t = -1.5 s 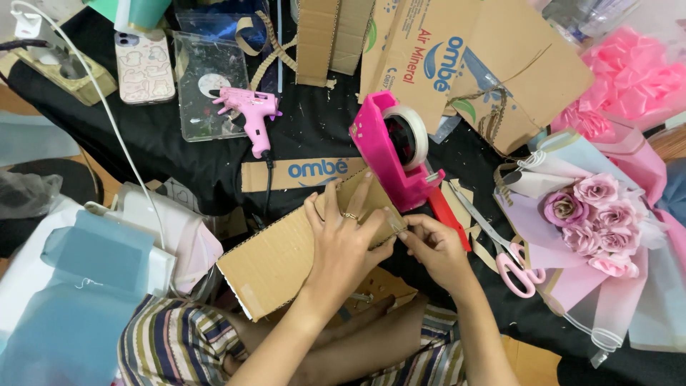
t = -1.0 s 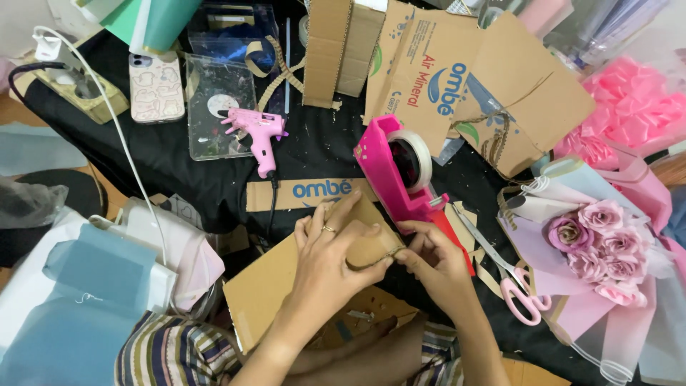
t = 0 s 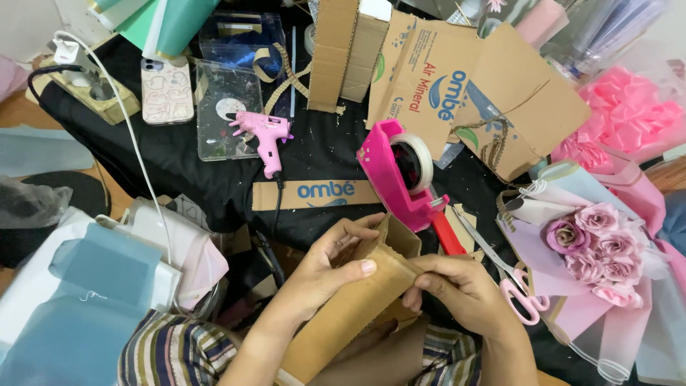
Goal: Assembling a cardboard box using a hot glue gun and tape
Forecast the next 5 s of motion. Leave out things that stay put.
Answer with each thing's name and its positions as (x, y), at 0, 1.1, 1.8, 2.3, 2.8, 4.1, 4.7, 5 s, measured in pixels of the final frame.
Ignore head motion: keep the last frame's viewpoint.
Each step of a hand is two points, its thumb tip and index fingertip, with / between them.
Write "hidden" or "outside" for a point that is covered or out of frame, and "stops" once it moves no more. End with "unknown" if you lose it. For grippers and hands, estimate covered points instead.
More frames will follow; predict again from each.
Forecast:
long brown cardboard box: (345, 298) (310, 230) (322, 230) stops
strip of clear tape: hidden hidden (446, 211) (445, 224) (440, 211) (347, 246) (352, 254) (351, 255)
left hand: (373, 267)/(374, 240) (325, 286)/(307, 232) (342, 278)/(326, 223) (341, 276)/(326, 223) (352, 262)/(322, 226) (347, 266)/(326, 226) (346, 259)/(325, 246) (347, 263)/(326, 244)
right hand: (421, 278)/(399, 269) (431, 189)/(431, 199) (463, 230)/(469, 235) (442, 245)/(440, 243) (438, 217)/(445, 220) (349, 246)/(357, 255) (364, 257)/(375, 248) (365, 261)/(383, 260)

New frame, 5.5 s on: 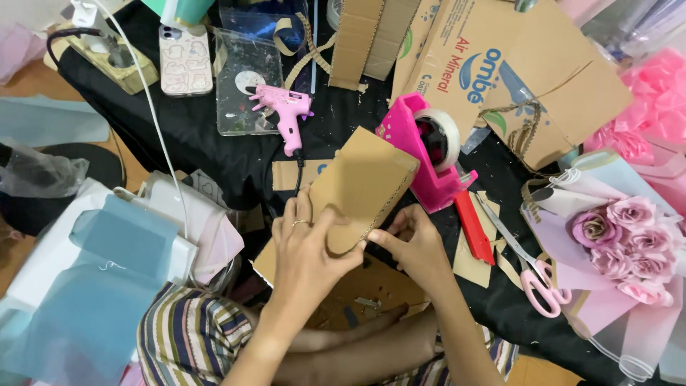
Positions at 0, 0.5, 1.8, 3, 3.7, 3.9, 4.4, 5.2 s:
long brown cardboard box: (343, 206) (368, 247) (317, 237) (297, 224) (303, 223) (301, 221) (302, 226) (312, 236)
strip of clear tape: hidden hidden hidden hidden hidden (462, 167) (476, 202) (455, 220)
left hand: (362, 248)/(341, 223) (346, 264)/(336, 246) (326, 262)/(328, 220) (311, 252)/(311, 188) (359, 239)/(331, 198) (356, 236)/(326, 196) (360, 248)/(337, 204) (377, 257)/(360, 226)
right hand: (372, 232)/(394, 224) (372, 245)/(386, 203) (389, 249)/(389, 239) (495, 208)/(509, 180) (459, 168)/(459, 177) (484, 178)/(484, 188) (491, 227)/(493, 233) (450, 245)/(444, 253)

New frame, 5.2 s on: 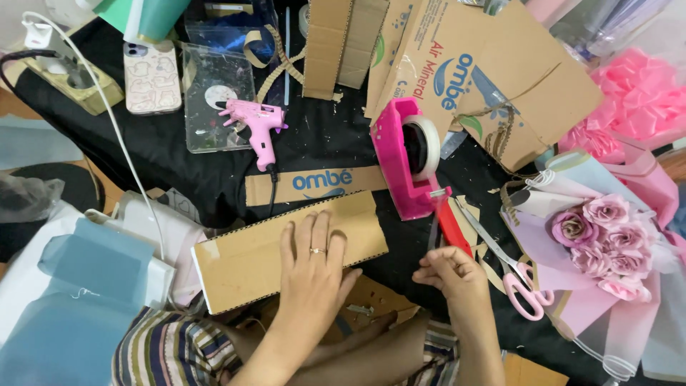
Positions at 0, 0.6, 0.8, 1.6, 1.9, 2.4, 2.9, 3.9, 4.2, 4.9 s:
strip of clear tape: (435, 227) (441, 215) (440, 213) (446, 210) (446, 208) (369, 212) (362, 207) (361, 207) (372, 223) (372, 226)
left hand: (357, 269)/(337, 239) (367, 271)/(348, 184) (363, 270)/(354, 190) (357, 269)/(354, 194) (358, 269)/(351, 190) (363, 273)/(338, 182) (364, 273)/(348, 187) stops
right hand: (431, 253)/(426, 261) (440, 235)/(438, 230) (433, 231)/(435, 226) (443, 227)/(439, 227) (453, 231)/(449, 227) (378, 231)/(376, 232) (371, 223)/(366, 226) (371, 220)/(368, 223) (379, 236)/(376, 216) (379, 248)/(379, 228)

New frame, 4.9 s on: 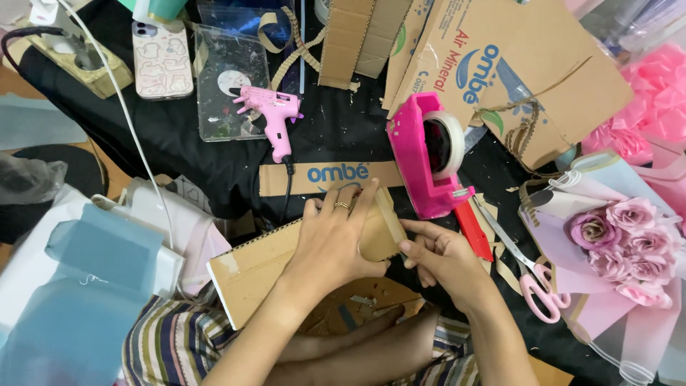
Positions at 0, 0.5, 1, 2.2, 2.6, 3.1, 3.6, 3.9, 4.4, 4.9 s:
long brown cardboard box: (308, 257) (307, 257) (310, 257) (305, 258) (303, 255) (313, 262) (314, 236) (316, 228) (318, 230) (319, 233)
pink tape dispenser: (429, 154) (429, 154) (429, 154) (429, 154) (429, 154) (429, 154) (429, 154) (429, 154) (434, 164) (444, 170)
left hand: (380, 268)/(375, 179) (380, 266)/(373, 177) (384, 267)/(374, 178) (379, 274)/(377, 182) (386, 267)/(377, 182) (400, 271)/(417, 217) (409, 254)/(401, 190) (421, 232)/(406, 183) (418, 233)/(411, 185) (424, 235)/(414, 187)
right hand: (400, 244)/(399, 223) (414, 236)/(401, 213) (381, 187)/(366, 197) (389, 256)/(388, 252) (396, 258)/(393, 252) (422, 247)/(428, 233) (474, 187)/(479, 177) (448, 177)/(458, 162) (453, 178)/(464, 163) (461, 180)/(473, 169)

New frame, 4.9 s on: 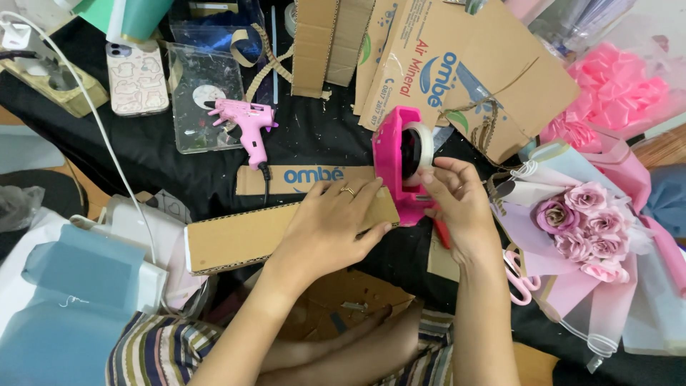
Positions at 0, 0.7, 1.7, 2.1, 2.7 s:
long brown cardboard box: (290, 231) (289, 231) (300, 211) stops
pink tape dispenser: (405, 164) (401, 159) (395, 149) (383, 152) (381, 155)
left hand: (388, 225)/(379, 182) (385, 226)/(378, 183) (406, 220)/(393, 189) (408, 214)/(395, 188) (407, 221)/(396, 193)
right hand: (421, 172)/(433, 162) (422, 171)/(416, 160) (418, 185)/(411, 175) (423, 187)/(411, 187) (449, 206)/(437, 217)

